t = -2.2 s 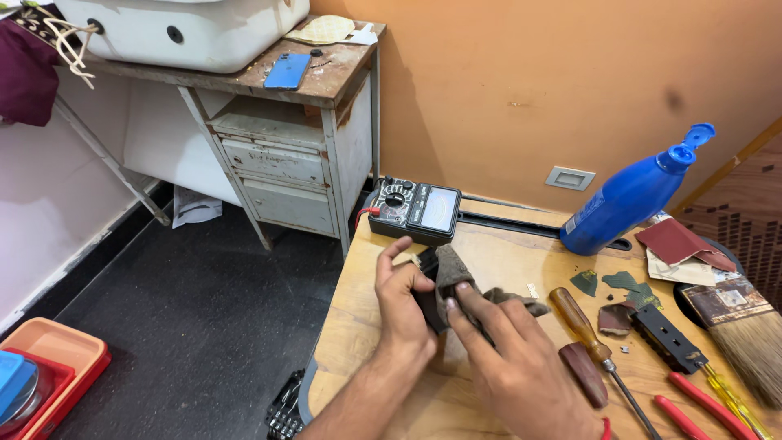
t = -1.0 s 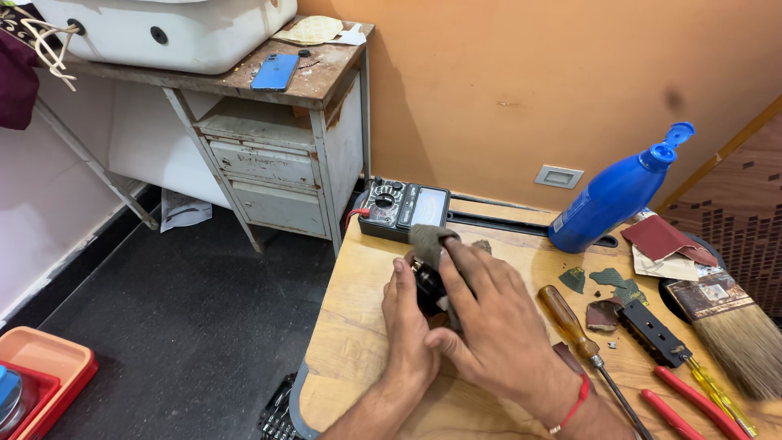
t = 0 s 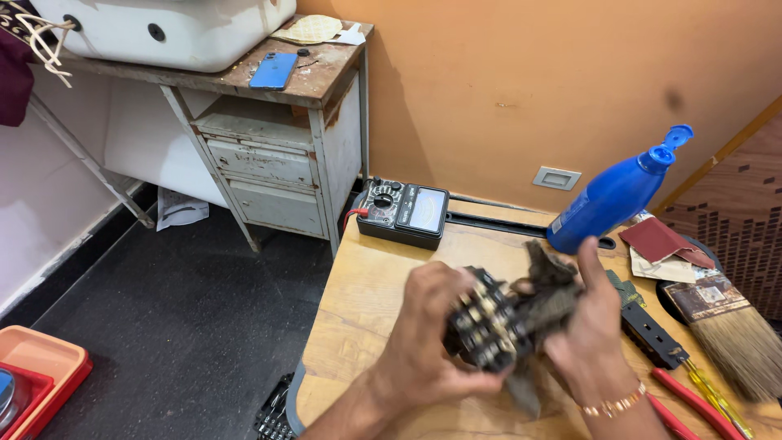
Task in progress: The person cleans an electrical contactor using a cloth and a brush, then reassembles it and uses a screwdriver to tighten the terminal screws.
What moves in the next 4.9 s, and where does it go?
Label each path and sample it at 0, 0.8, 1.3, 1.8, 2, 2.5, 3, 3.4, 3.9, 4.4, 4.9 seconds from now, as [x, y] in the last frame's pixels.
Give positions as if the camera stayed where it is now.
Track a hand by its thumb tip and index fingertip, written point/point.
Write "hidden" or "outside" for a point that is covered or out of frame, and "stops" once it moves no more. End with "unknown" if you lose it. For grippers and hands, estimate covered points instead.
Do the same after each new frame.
black electrical contactor body: [485, 320] [482, 327] [466, 309] [450, 311] [445, 274] [444, 285] [424, 261] [426, 281] [433, 309] [437, 342] [456, 330]
grey-brown cloth: [546, 306] [529, 329] [574, 328] [452, 287] [450, 331] [447, 337] [500, 294] [642, 247] [578, 302] [465, 320] [513, 291]
left hand: [505, 376]/[472, 279] [433, 288]/[481, 293] [435, 281]/[448, 271] [445, 279]/[452, 268] [416, 253]/[429, 253] [441, 272]/[430, 232] [379, 240]/[409, 222] [386, 257]/[412, 239] [443, 329]/[387, 245] [486, 371]/[408, 292] [490, 376]/[402, 301]
right hand: [596, 251]/[554, 256] [474, 380]/[519, 321] [652, 294]/[628, 320] [452, 303]/[440, 237] [455, 369]/[449, 282] [461, 319]/[485, 226] [554, 298]/[546, 283] [687, 253]/[690, 258] [635, 293]/[632, 283] [460, 315]/[454, 268] [512, 292]/[497, 267]

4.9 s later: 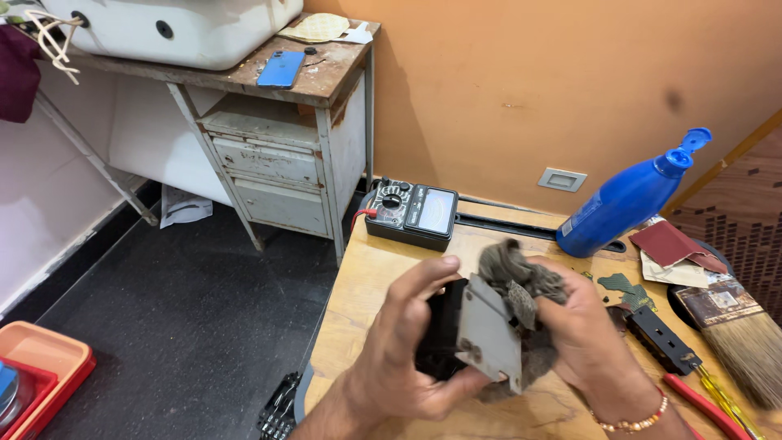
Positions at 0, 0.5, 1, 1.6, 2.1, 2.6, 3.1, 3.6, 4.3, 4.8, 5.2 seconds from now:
black electrical contactor body: [470, 330] [502, 313] [473, 296] [464, 311] [455, 324] [466, 317] [459, 298] [493, 307] stops
grey-brown cloth: [523, 293] [504, 378] [535, 329] [527, 273] [478, 300] [576, 330] [581, 276] [502, 230] [500, 240] stops
left hand: [502, 378]/[421, 300] [515, 351]/[508, 270] [485, 323]/[463, 252] [503, 345]/[463, 249] [501, 357]/[454, 252] [475, 349]/[437, 231] [446, 322]/[488, 232] [462, 336]/[471, 224] [378, 280]/[379, 274] [423, 337]/[379, 257] [450, 342]/[406, 263]
right hand: [522, 294]/[507, 269] [531, 353]/[496, 284] [543, 300]/[559, 298] [480, 391]/[456, 329] [470, 352]/[475, 260] [604, 256]/[582, 275] [619, 228]/[622, 224] [501, 251]/[506, 206] [597, 314]/[604, 300] [715, 340]/[726, 330] [573, 354]/[581, 333]

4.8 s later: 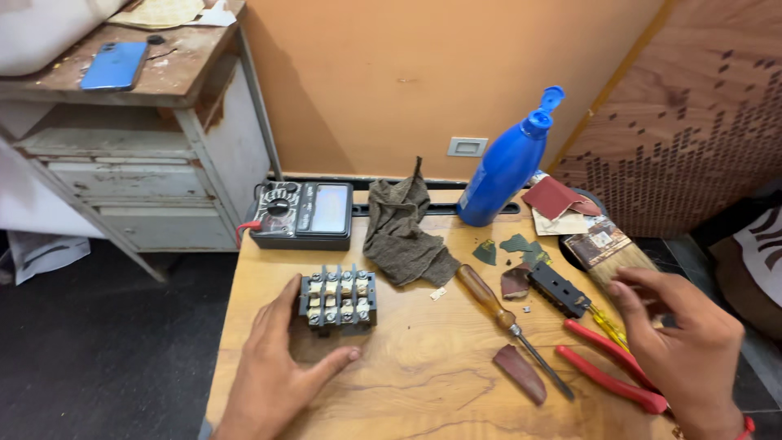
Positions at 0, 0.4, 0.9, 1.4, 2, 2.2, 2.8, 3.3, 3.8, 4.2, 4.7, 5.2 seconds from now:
red and cream sandpaper sheets: [557, 203] [557, 203] [557, 203] [566, 193] [620, 155] [569, 223] [599, 236] stops
red-handled pliers: [617, 369] [617, 369] [617, 369] [617, 369] [617, 369] [617, 369] [617, 369] [617, 369] [617, 369] [651, 363] [637, 356] [636, 359]
left hand: [352, 345]/[289, 269] [383, 341]/[323, 269] [398, 350]/[343, 263] [393, 352]/[345, 265] [385, 347]/[340, 264] [384, 349]/[341, 265] [361, 349]/[351, 267] [362, 345]/[347, 267] [394, 350]/[360, 264] [389, 343]/[358, 270] [399, 355]/[368, 279] [396, 352]/[366, 276]
right hand: [620, 283]/[627, 272] [503, 323]/[509, 299] [554, 262]/[553, 248] [558, 240]/[541, 191] [634, 168]/[630, 155] [584, 247]/[560, 230] [574, 318]/[571, 300] [558, 365]/[550, 351] [599, 359]/[588, 347] [624, 389]/[631, 329] [610, 373]/[591, 330] [613, 347]/[607, 304]

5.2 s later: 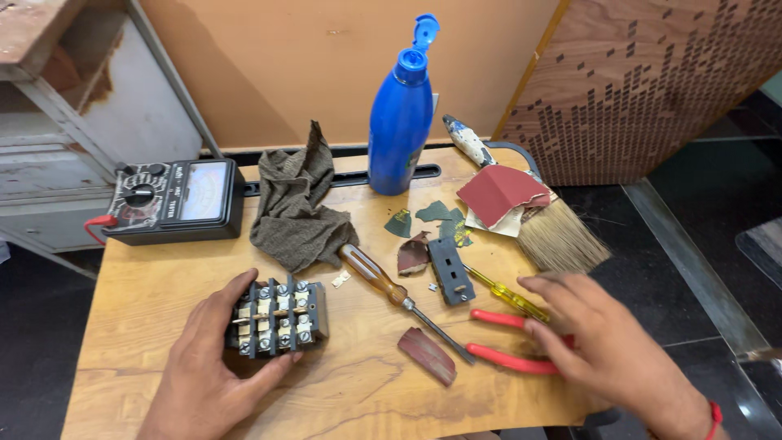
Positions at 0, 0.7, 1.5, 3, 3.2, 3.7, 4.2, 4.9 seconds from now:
black electrical contactor body: [277, 318] [277, 318] [261, 334] [244, 373] [242, 371] [234, 376] [234, 378] [240, 377]
black contactor cover plate: [450, 270] [506, 251] [296, 317] [231, 343] [223, 342] [228, 349] [223, 352] [243, 346]
red-handled pliers: [532, 345] [508, 369] stops
left hand: [290, 355]/[248, 273] [291, 360]/[250, 270] [286, 375]/[254, 286] [261, 347]/[258, 299] [259, 350]/[255, 300] [257, 356]/[250, 307] [260, 354]/[254, 306] [263, 354]/[261, 305]
right hand: [528, 325]/[522, 278] [535, 272]/[526, 233] [372, 343]/[367, 284] [359, 326]/[334, 253] [356, 329]/[342, 260] [350, 338]/[345, 272] [349, 340]/[345, 277] [360, 339]/[366, 280]

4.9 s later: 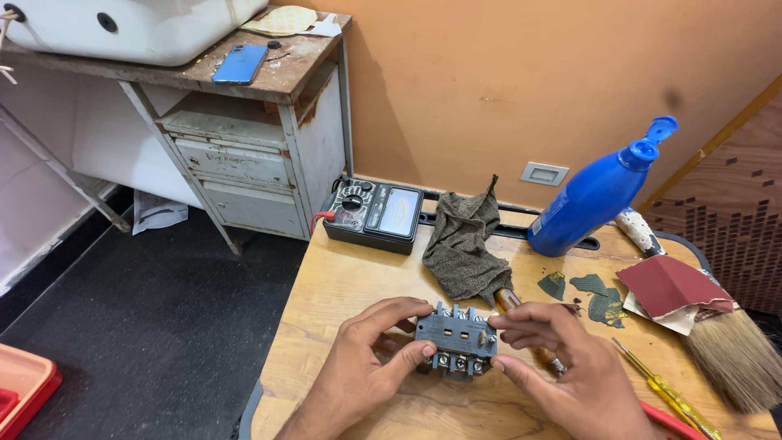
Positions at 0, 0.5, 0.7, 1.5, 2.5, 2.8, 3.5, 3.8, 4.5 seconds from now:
black electrical contactor body: [455, 358] [457, 360] [469, 370] stops
grey-brown cloth: [466, 246] [459, 241] [461, 231] [461, 315] [479, 304] [517, 291] [528, 268] [516, 315] [478, 302]
black contactor cover plate: [456, 335] [455, 336] [457, 341] hidden [453, 357] [448, 336] [473, 345] [470, 331] [450, 339]
left hand: [430, 349]/[429, 308] [428, 358]/[428, 310] [433, 359]/[436, 315] [463, 324]/[464, 280] [430, 281]/[441, 265] [428, 271]/[438, 266] [454, 272]/[470, 265] [450, 256]/[467, 255] [444, 251]/[451, 245]
right hand: [500, 364]/[512, 313] [469, 288]/[474, 236] [477, 258]/[477, 237] [492, 341]/[460, 305] [458, 289]/[453, 271] [518, 256]/[503, 243] [532, 184]/[516, 188] [534, 280]/[500, 246] [454, 320]/[469, 250]

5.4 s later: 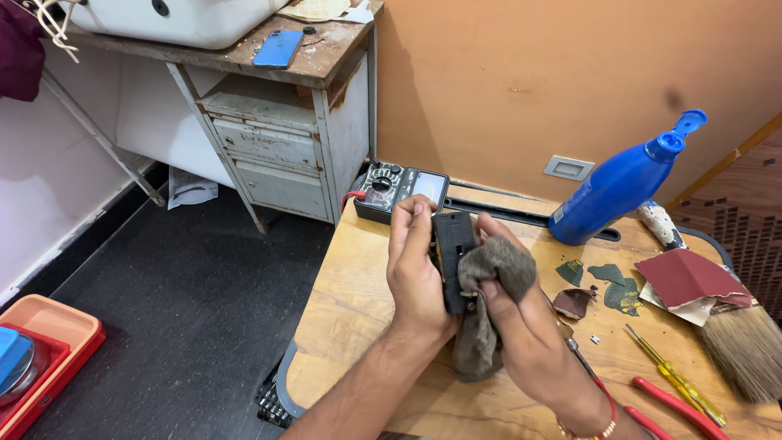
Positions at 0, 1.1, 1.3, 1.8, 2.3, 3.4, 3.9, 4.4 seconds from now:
grey-brown cloth: [491, 287] [510, 303] [497, 334] [506, 310] [412, 305] [415, 289] stops
black contactor cover plate: [455, 257] [451, 273] [412, 249] [388, 240] [356, 254] [512, 310] [522, 323] [528, 330]
wide paint brush: [734, 328] [734, 328] [734, 328] [734, 328] [734, 328] [705, 305] outside outside
left hand: [412, 206]/[429, 206] [403, 254]/[434, 234] [343, 222]/[387, 208] [322, 202]/[370, 192] [291, 208]/[343, 201] [486, 246]/[520, 268] [499, 261]/[531, 282] [511, 268]/[538, 292]
right hand: [488, 285]/[486, 225] [483, 295]/[516, 302] [504, 334]/[520, 323] [507, 287]/[479, 253] [402, 334]/[413, 262] [686, 322]/[717, 287] outside outside

